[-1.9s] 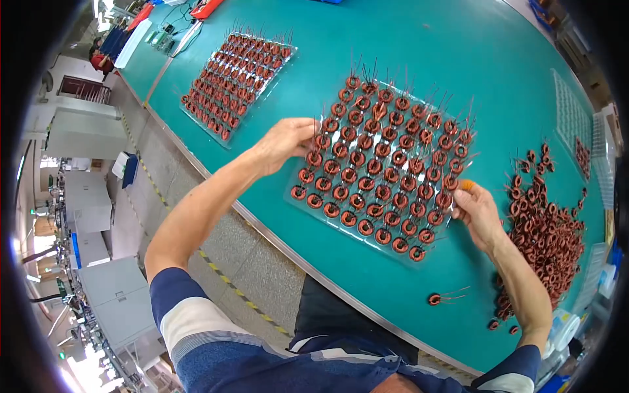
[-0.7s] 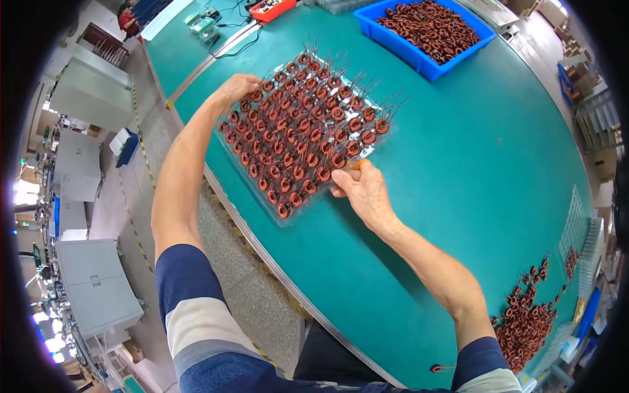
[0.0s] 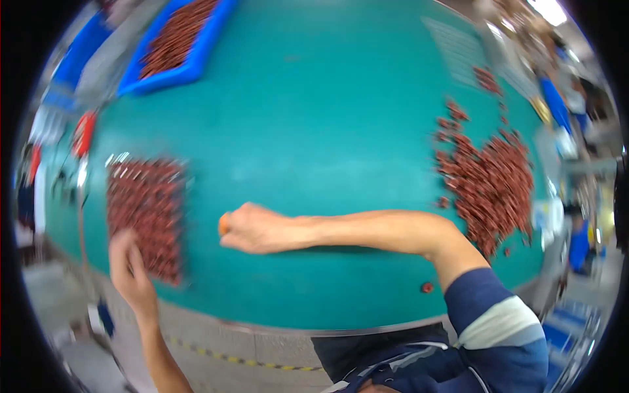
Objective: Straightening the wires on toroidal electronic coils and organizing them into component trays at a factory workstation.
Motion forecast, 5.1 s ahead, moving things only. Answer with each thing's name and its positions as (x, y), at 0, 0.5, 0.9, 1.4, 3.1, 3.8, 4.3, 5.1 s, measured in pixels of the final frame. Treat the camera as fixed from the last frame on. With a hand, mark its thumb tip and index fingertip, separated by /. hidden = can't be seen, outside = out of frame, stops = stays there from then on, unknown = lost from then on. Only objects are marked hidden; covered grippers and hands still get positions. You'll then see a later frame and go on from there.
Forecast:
clear plastic component tray: hidden hidden hidden hidden (201, 350) (334, 359) (334, 360) (262, 301)
copper toroidal coil: (427, 288) (427, 288) (427, 288) (427, 288) (427, 288) (435, 293) (444, 290) (436, 295)
left hand: (134, 242)/(134, 232) (256, 227)/(243, 205) (266, 265)/(251, 243) (238, 338)/(227, 329) (222, 377)/(213, 374) (290, 378)/(305, 379) (320, 364)/(327, 366) (322, 280)/(327, 257)
right hand: (228, 238)/(230, 234) (434, 266)/(425, 256) (519, 314)/(519, 306) (516, 296)/(518, 286) (458, 318)/(465, 311) (444, 313)/(448, 310) (451, 312)/(457, 306) (448, 314)/(448, 307)

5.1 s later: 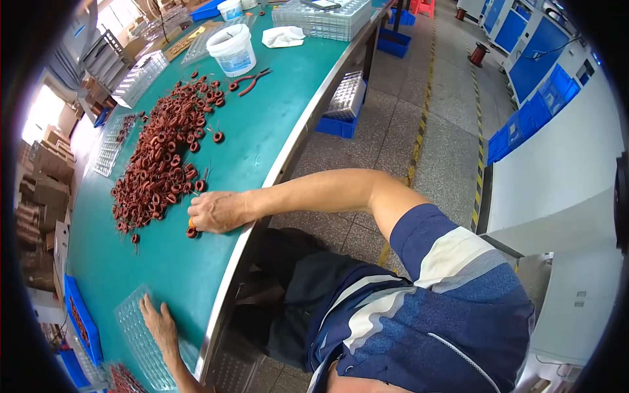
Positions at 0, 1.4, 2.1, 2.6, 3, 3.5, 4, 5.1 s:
clear plastic component tray: (149, 339) (146, 328) (158, 305) stops
copper toroidal coil: (192, 233) (199, 218) (198, 217) (184, 303) (187, 306) (184, 310) (116, 314) (125, 322)
left hand: (160, 305)/(144, 294) (166, 328)/(153, 320) (189, 315)/(180, 304) (164, 319)/(177, 300) (177, 320)/(177, 304) (182, 312)/(176, 308) (189, 304)/(172, 306) unknown
right hand: (202, 226)/(203, 223) (204, 219)/(199, 212) (204, 216)/(197, 211) (192, 292)/(171, 298) (175, 287)/(157, 258) (171, 306)/(177, 299) (106, 309)/(110, 306) (120, 193)/(118, 185)

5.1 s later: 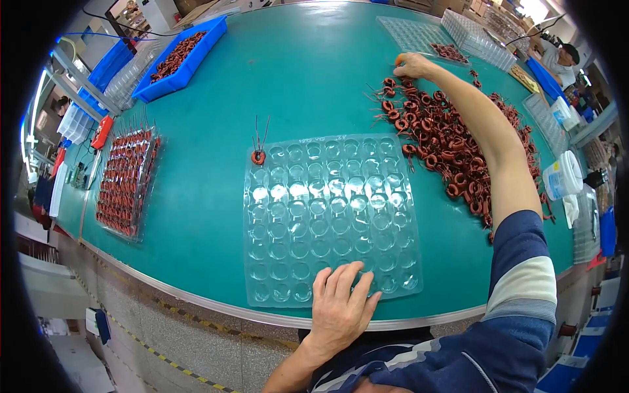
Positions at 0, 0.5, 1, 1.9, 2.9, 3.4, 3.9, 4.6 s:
copper toroidal coil: (402, 75) (410, 82) (425, 275) (435, 311) (418, 326) (395, 307) (396, 316) (394, 321)
right hand: (396, 74)/(398, 64) (410, 75)/(406, 72) (457, 271)/(458, 233) (452, 296)/(450, 285) (452, 308)/(442, 302) (435, 298)/(423, 287) (447, 293)/(424, 300) (431, 297)/(420, 277)

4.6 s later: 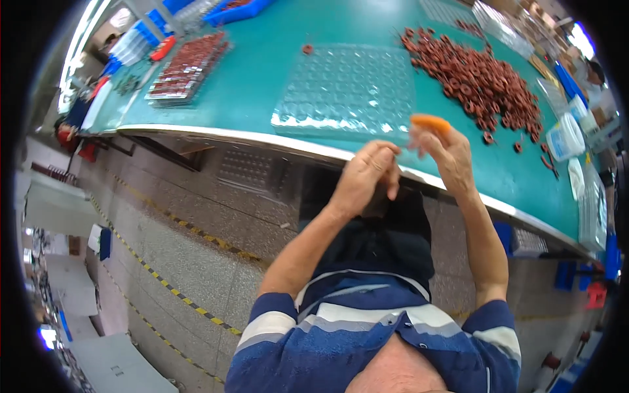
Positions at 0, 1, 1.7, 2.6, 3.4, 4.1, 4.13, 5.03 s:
copper toroidal coil: (391, 157) (378, 143) (390, 139) (385, 152) (343, 66) (320, 50) stops
left hand: (387, 148)/(400, 152) (386, 143)/(385, 137) (400, 148)/(396, 135) (387, 145)/(394, 143) (351, 104)/(333, 85) (349, 115)/(344, 103) (353, 115)/(348, 103) (376, 95)/(372, 87)
right hand: (422, 132)/(414, 120) (417, 137)/(411, 142) (415, 133)/(413, 140) (395, 145)/(401, 121) (354, 54)/(353, 54) (356, 37)/(355, 21) (379, 38)/(377, 22) (484, 48)/(483, 39)

